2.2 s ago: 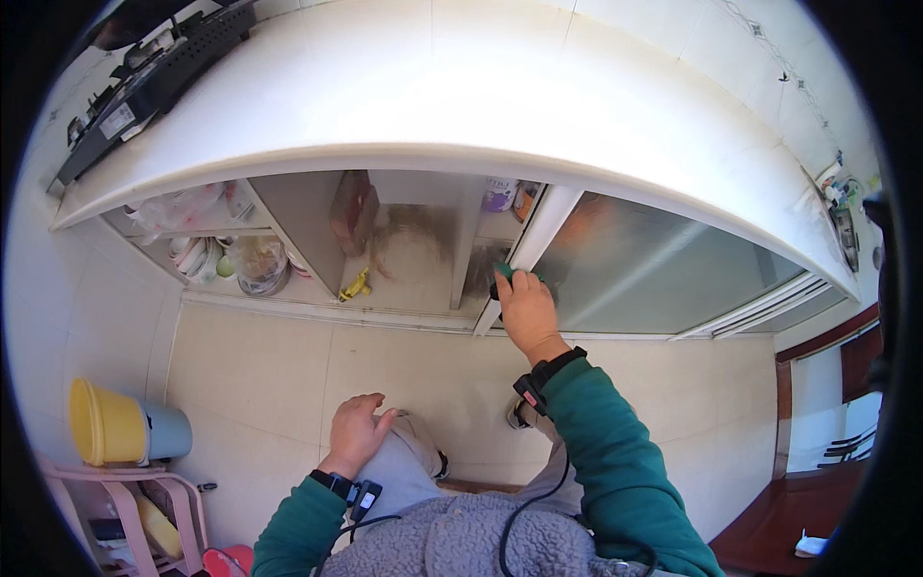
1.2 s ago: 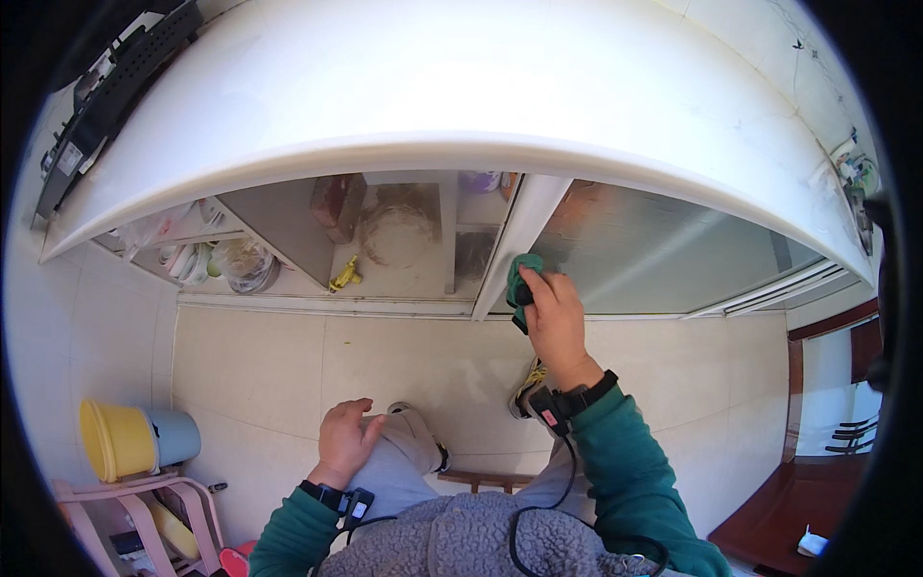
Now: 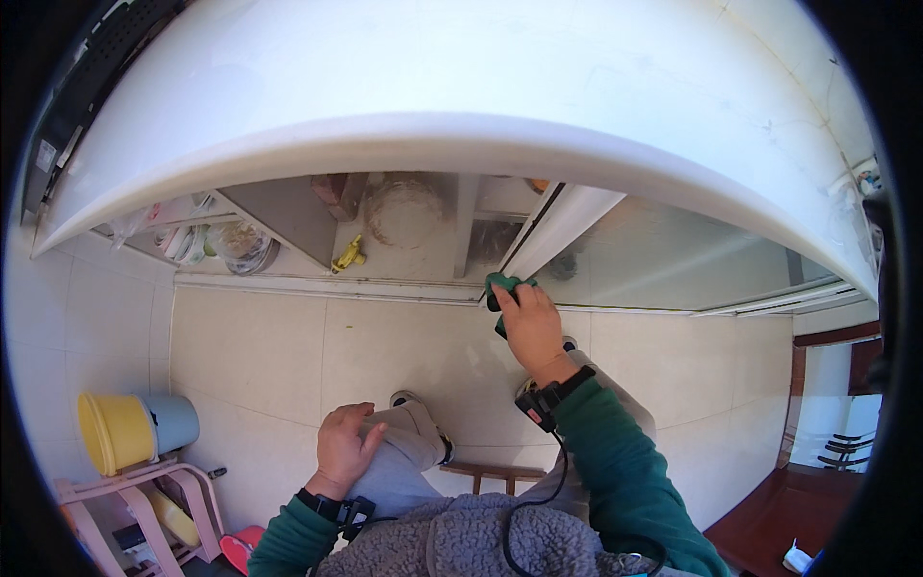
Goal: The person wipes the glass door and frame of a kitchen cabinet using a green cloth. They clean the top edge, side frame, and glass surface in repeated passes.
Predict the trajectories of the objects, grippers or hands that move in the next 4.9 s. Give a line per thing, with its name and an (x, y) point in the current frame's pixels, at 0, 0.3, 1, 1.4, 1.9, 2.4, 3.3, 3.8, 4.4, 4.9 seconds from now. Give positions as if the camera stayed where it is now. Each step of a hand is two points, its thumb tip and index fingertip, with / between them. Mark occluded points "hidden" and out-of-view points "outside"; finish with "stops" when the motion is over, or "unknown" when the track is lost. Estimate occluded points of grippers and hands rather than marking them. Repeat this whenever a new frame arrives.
green cloth with black trim: (502, 293) (487, 295) (497, 308) (499, 335) (484, 394) (537, 373) (572, 370) (664, 315) (761, 234) (751, 228)
left hand: (382, 428)/(370, 410) (381, 428)/(368, 410) (381, 426)/(370, 408) (379, 427)/(368, 410) (378, 414)/(365, 399) (375, 398)/(362, 385) (372, 400)/(358, 389) (348, 410)/(340, 402) (353, 411)/(343, 402) (361, 412)/(351, 403)
right hand: (508, 310)/(497, 286) (492, 309)/(486, 289) (510, 297)/(526, 284) (503, 318)/(511, 315) (486, 378)/(477, 372) (562, 356)/(551, 335) (591, 354)/(587, 344) (670, 314)/(680, 279) (762, 259)/(775, 234) (740, 255)/(758, 226)

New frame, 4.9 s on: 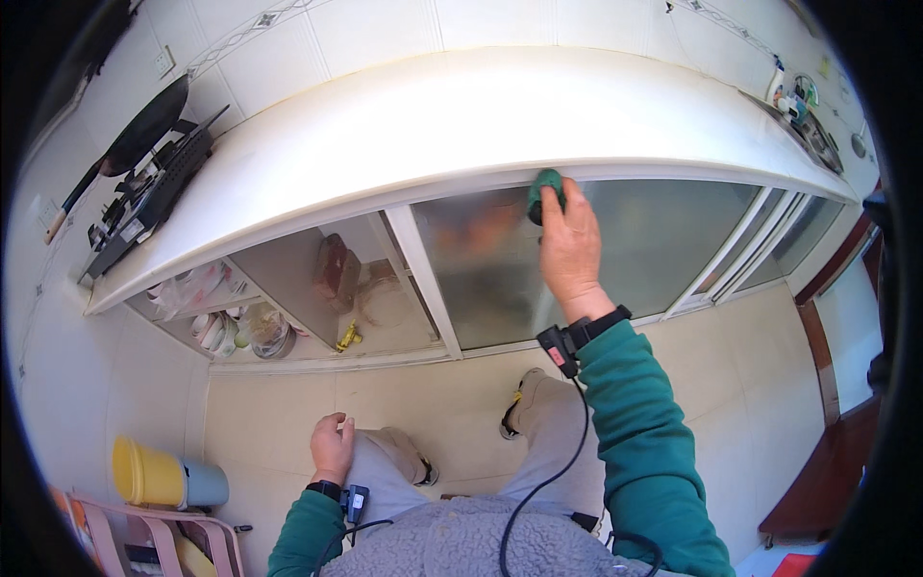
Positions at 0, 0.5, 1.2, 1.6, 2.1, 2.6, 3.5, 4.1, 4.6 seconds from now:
green cloth with black trim: (545, 192) (576, 192) (508, 195) (430, 208) (402, 213) (414, 245) (482, 266) (570, 229) (557, 236)
right hand: (550, 214)/(548, 188) (578, 210)/(585, 180) (510, 226)/(511, 189) (445, 236)/(437, 205) (414, 242)/(405, 212) (429, 272)/(418, 241) (486, 276)/(484, 245) (567, 240)/(582, 210) (558, 256)/(563, 223)

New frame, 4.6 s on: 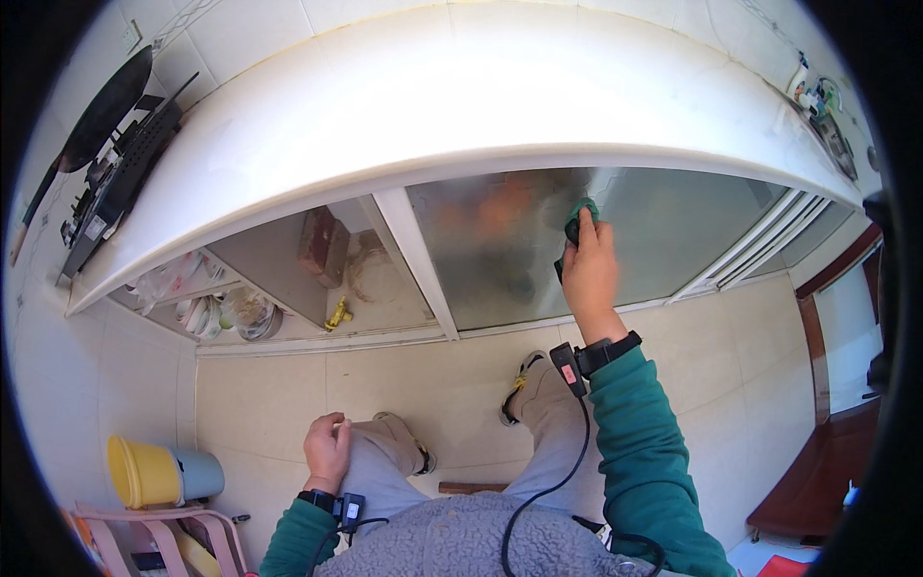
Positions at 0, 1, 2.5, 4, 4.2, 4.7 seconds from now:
green cloth with black trim: (578, 221) (584, 220) (608, 214) (567, 234) (591, 222) (587, 228)
right hand: (578, 243)/(585, 207) (581, 239)/(590, 204) (601, 225)/(622, 192) (568, 246)/(576, 211) (584, 239)/(597, 202) (584, 237)/(596, 202)

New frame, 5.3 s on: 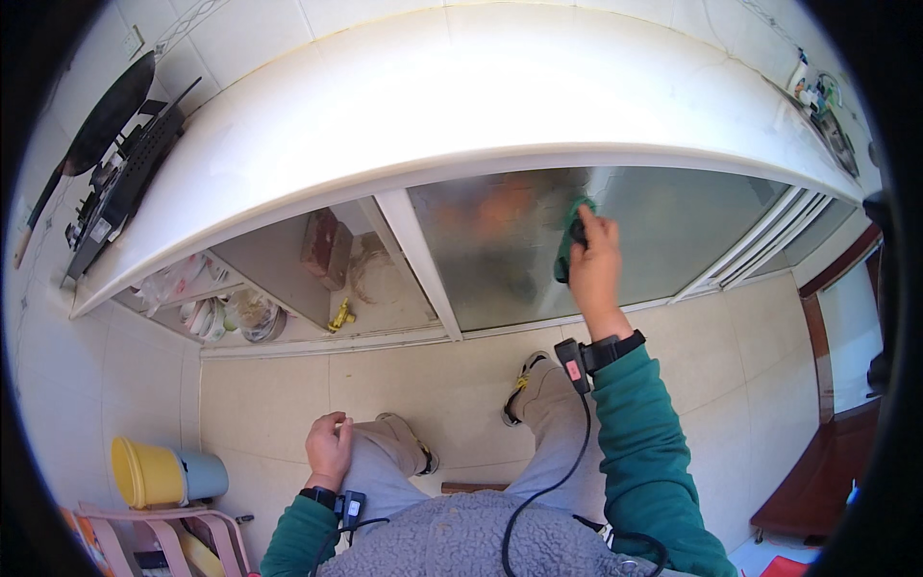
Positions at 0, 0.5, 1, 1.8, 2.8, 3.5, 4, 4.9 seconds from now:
green cloth with black trim: (573, 231) (586, 211) (518, 229) (450, 297) (429, 297) (477, 341) (466, 370) (381, 234)
left hand: (347, 422)/(342, 418) (346, 422)/(341, 418) (347, 422)/(342, 418) (349, 426)/(344, 422) (342, 446)/(335, 434) (341, 446)/(335, 436) (356, 416)/(360, 402) (378, 230)/(363, 207)
right hand: (582, 242)/(587, 202) (586, 227)/(597, 187) (531, 256)/(518, 220) (456, 307)/(450, 279) (437, 310)/(433, 296) (477, 342)/(474, 325) (460, 365)/(470, 346) (544, 221)/(545, 172)

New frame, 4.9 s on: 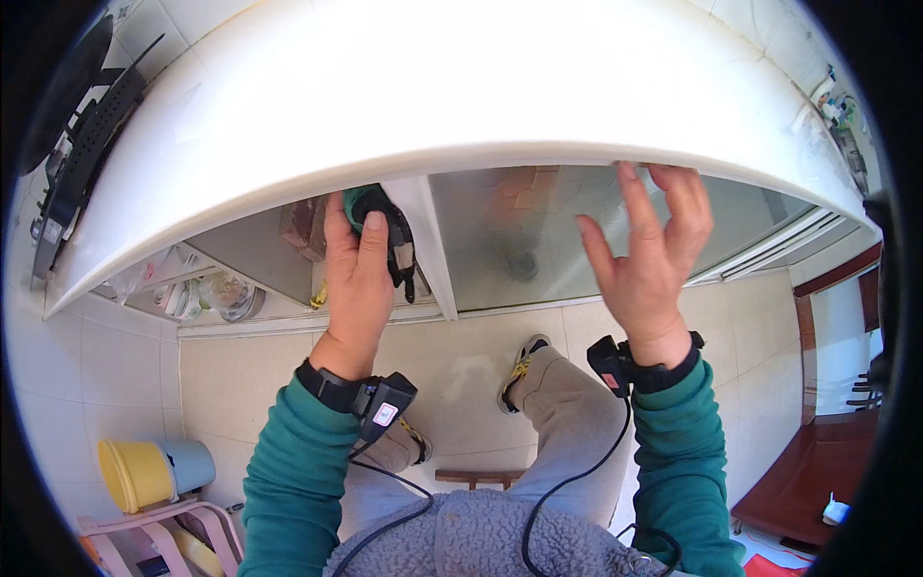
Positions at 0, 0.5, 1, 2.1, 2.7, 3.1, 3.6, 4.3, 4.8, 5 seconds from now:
green cloth with black trim: (378, 221) (408, 220) (451, 216) (510, 227) (464, 276) (457, 257) (444, 240) (440, 219) (456, 285) (459, 298)
frosted glass sliding cabinet door: (580, 239) (592, 238) (622, 239) (660, 230) (619, 234) stops
left hand: (375, 218)/(354, 184) (405, 224)/(404, 203) (450, 234)/(451, 207) (497, 248)/(505, 213) (454, 274)/(460, 242) (448, 270)/(456, 238) (442, 251)/(447, 215) (432, 237)/(430, 195) (447, 296)/(453, 263) (450, 297)/(458, 266)
right hand: (593, 221)/(616, 168) (567, 217)/(578, 165) (574, 211)/(587, 157) (546, 260)/(556, 222) (502, 286)/(506, 232) (502, 289)/(504, 233) (496, 295)/(496, 236) (499, 293)/(495, 240) stops

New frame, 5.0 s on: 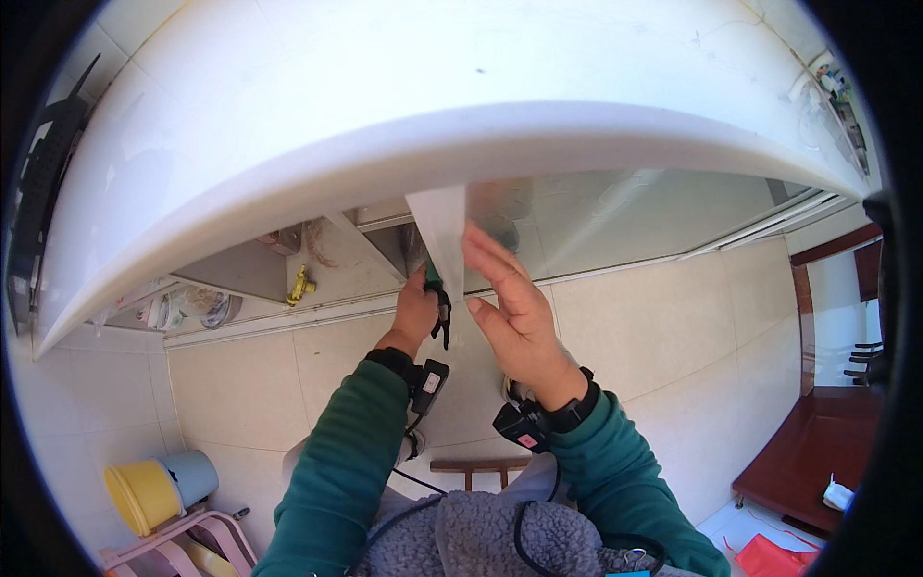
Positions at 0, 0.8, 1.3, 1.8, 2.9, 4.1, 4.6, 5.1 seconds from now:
green cloth with black trim: (436, 290) (435, 290) (412, 239) (433, 312) (433, 395) (467, 369) (512, 370) (665, 159)
left hand: (426, 290)/(433, 255) (427, 287)/(435, 253) (404, 273)/(396, 214) (425, 314)/(434, 290) (412, 381)/(423, 381) (294, 398)/(302, 390) (247, 417)/(253, 408) (302, 427)/(297, 413)
right hand: (476, 303)/(460, 247) (461, 313)/(439, 283) (476, 305)/(462, 310) (483, 301)/(469, 305) (439, 408)/(437, 381) (467, 370)/(467, 346) (519, 360)/(515, 338) (652, 170)/(692, 129)

